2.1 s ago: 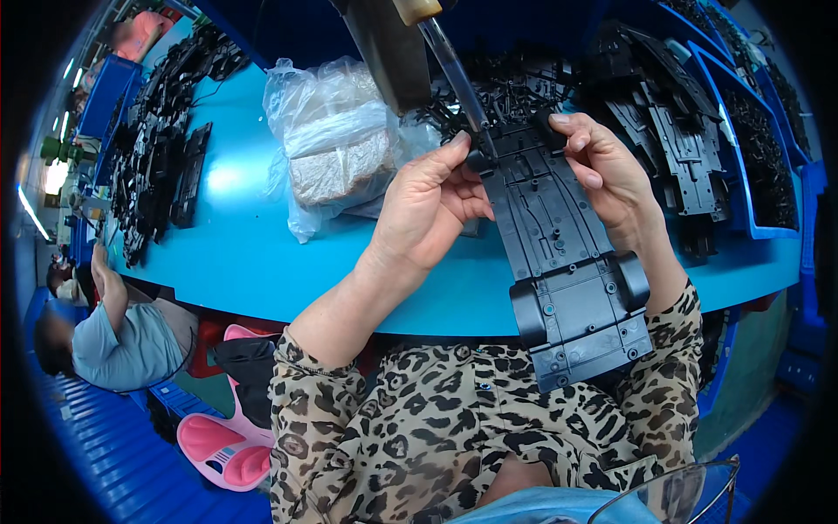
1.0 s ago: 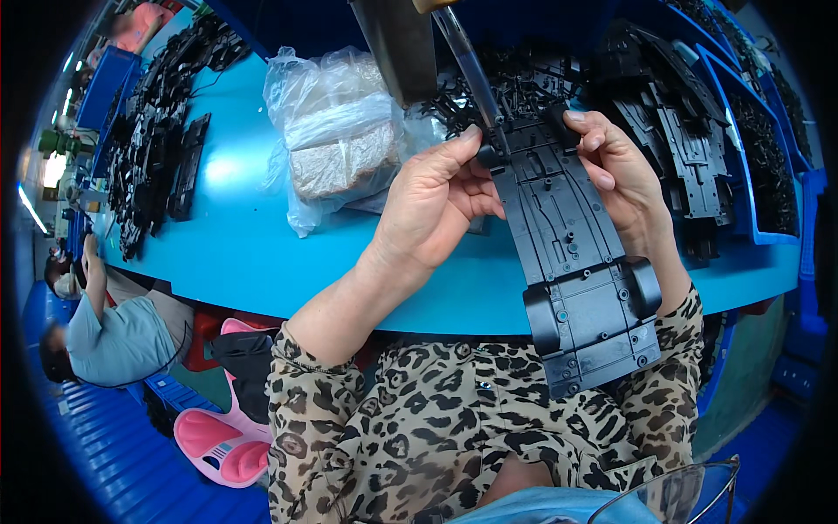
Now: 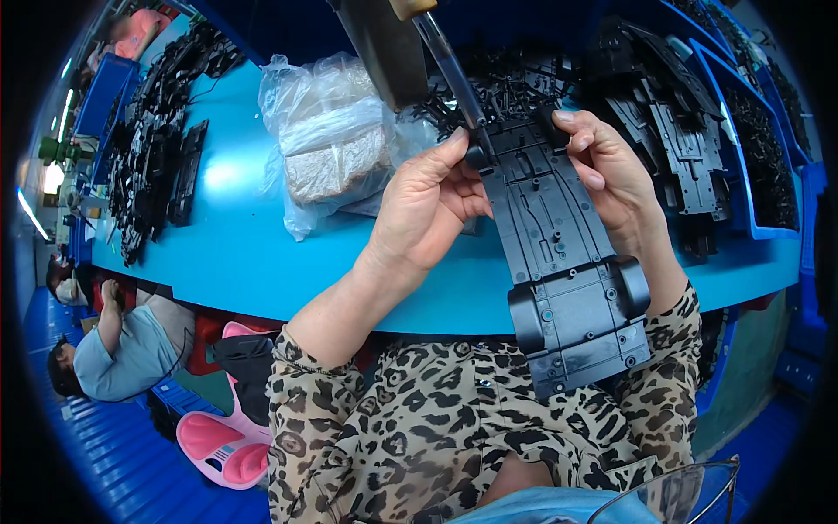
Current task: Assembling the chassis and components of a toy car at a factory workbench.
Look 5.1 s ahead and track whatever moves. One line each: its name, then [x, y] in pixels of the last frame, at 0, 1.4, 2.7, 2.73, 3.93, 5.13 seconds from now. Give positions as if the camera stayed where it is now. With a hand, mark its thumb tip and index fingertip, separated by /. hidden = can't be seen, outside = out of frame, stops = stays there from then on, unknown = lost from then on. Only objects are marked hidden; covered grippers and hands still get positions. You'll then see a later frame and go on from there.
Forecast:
black toy car chassis: [558, 249] [552, 248] [532, 246] [531, 247] [497, 263] [141, 184]
left hand: [446, 130]/[486, 146] [440, 129]/[479, 141] [457, 161]/[479, 175] [456, 161]/[477, 175] [434, 203]/[447, 213] [141, 194]/[151, 185]
right hand: [564, 114]/[581, 129] [563, 112]/[579, 131] [544, 140]/[548, 147] [544, 142]/[548, 148] [523, 165]/[508, 164] [526, 154]/[511, 159]

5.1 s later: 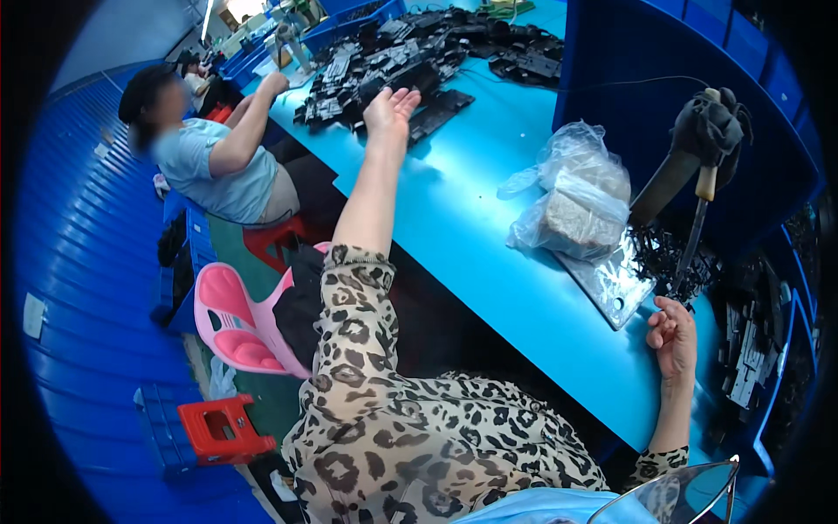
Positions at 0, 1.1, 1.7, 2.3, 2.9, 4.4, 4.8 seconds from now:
black toy car chassis: hidden [779, 315] [651, 341] [606, 364] hidden [619, 366] [618, 367]
small black plastic part: hidden hidden hidden hidden [677, 268] [649, 334] [643, 332]
left hand: [393, 89]/[402, 92] [606, 311]/[612, 323] [628, 326]/[635, 353] [620, 341]/[636, 314] unknown
right hand: [673, 304]/[662, 302] [766, 328]/[780, 325] [688, 412]/[711, 373] [686, 299]/[700, 282] [676, 277]/[675, 279] [653, 346]/[657, 334] [649, 347]/[653, 335]

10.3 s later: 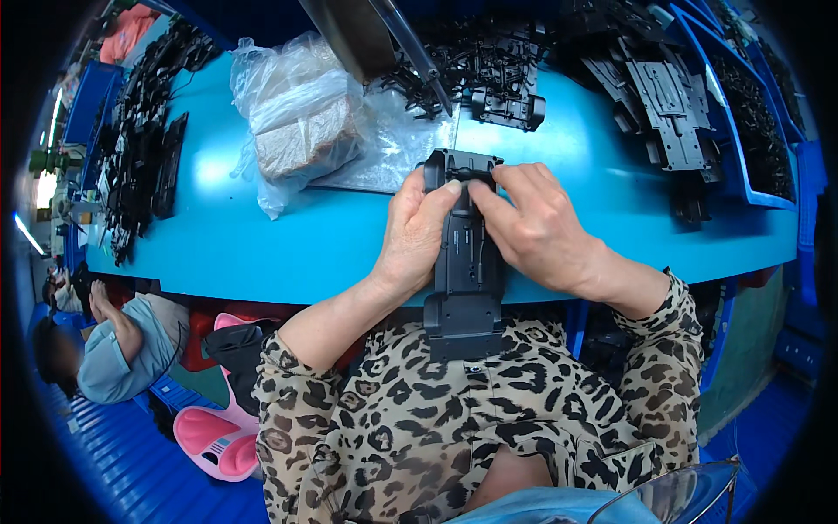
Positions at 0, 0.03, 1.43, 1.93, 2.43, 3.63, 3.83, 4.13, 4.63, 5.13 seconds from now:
black toy car chassis: [465, 254] [465, 255] [505, 228] [492, 231] [481, 235] [473, 244] stops
left hand: [456, 187]/[464, 175] [456, 187]/[464, 175] [442, 168]/[461, 162] [430, 162]/[452, 167] [408, 152]/[430, 162] [384, 143]/[412, 154] [385, 145]/[413, 155] [384, 144]/[414, 152] [382, 143]/[415, 152] [388, 146]/[419, 159]
right hand: [498, 208]/[494, 193] [496, 209]/[493, 194] [522, 151]/[508, 161] [508, 149]/[498, 142] [498, 143]/[493, 133] [490, 124]/[485, 126] [493, 123]/[490, 127] [489, 123]/[498, 132] [487, 124]/[499, 132] [494, 126]/[485, 127]

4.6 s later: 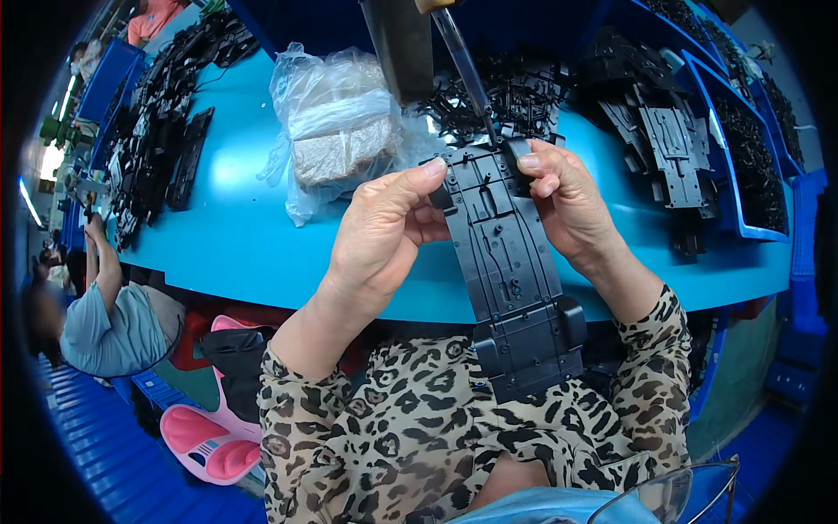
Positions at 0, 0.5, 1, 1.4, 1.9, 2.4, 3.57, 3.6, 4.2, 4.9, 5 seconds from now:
black toy car chassis: [507, 265] [509, 263] [511, 264] [509, 265] [495, 258] [486, 241] [480, 231] stops
left hand: [432, 164]/[458, 176] [439, 167]/[462, 182] [440, 169]/[464, 184] [439, 163]/[463, 181] [433, 162]/[455, 174] [428, 133]/[446, 146] [419, 119]/[434, 125] stops
right hand: [524, 158]/[532, 166] [530, 160]/[520, 160] [532, 161]/[523, 161] [529, 159]/[526, 164] [520, 157]/[537, 174] [520, 141]/[519, 146] [522, 126]/[514, 132] [521, 126]/[515, 132] [522, 124]/[518, 132] [526, 121]/[524, 134] [526, 121]/[526, 134]

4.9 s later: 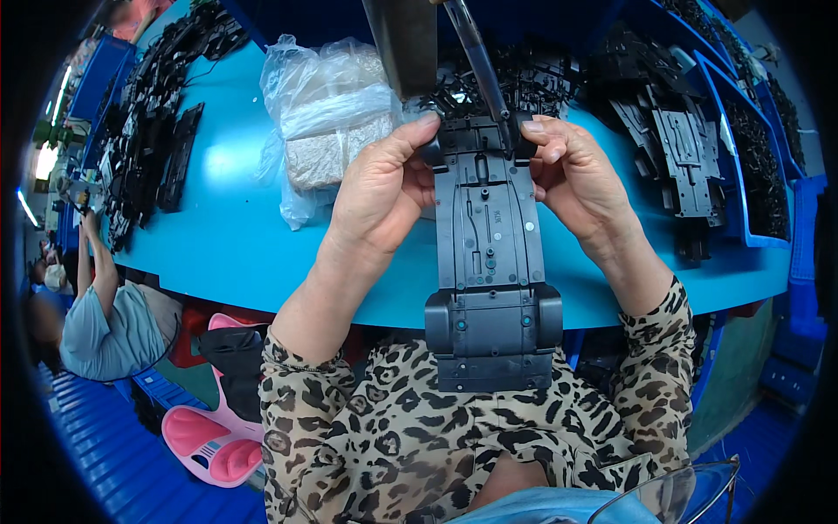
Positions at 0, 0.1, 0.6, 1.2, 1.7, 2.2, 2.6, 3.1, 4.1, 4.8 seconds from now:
black toy car chassis: [488, 244] [490, 243] [494, 244] [504, 248] [547, 267] [556, 269] stops
left hand: [424, 116]/[442, 124] [425, 118]/[442, 126] [424, 118]/[453, 128] [430, 144]/[459, 148] [467, 159]/[500, 173] [472, 156]/[509, 171] [475, 155]/[509, 171] [471, 151]/[508, 165] [477, 151]/[513, 171] [481, 155]/[514, 176]
right hand: [541, 125]/[539, 139] [540, 125]/[540, 138] [535, 127]/[549, 144] [531, 139]/[533, 151] [574, 151]/[565, 156] [581, 149]/[587, 166] [586, 149]/[592, 166] [585, 148]/[593, 163] [596, 146]/[602, 163] [589, 151]/[583, 159]

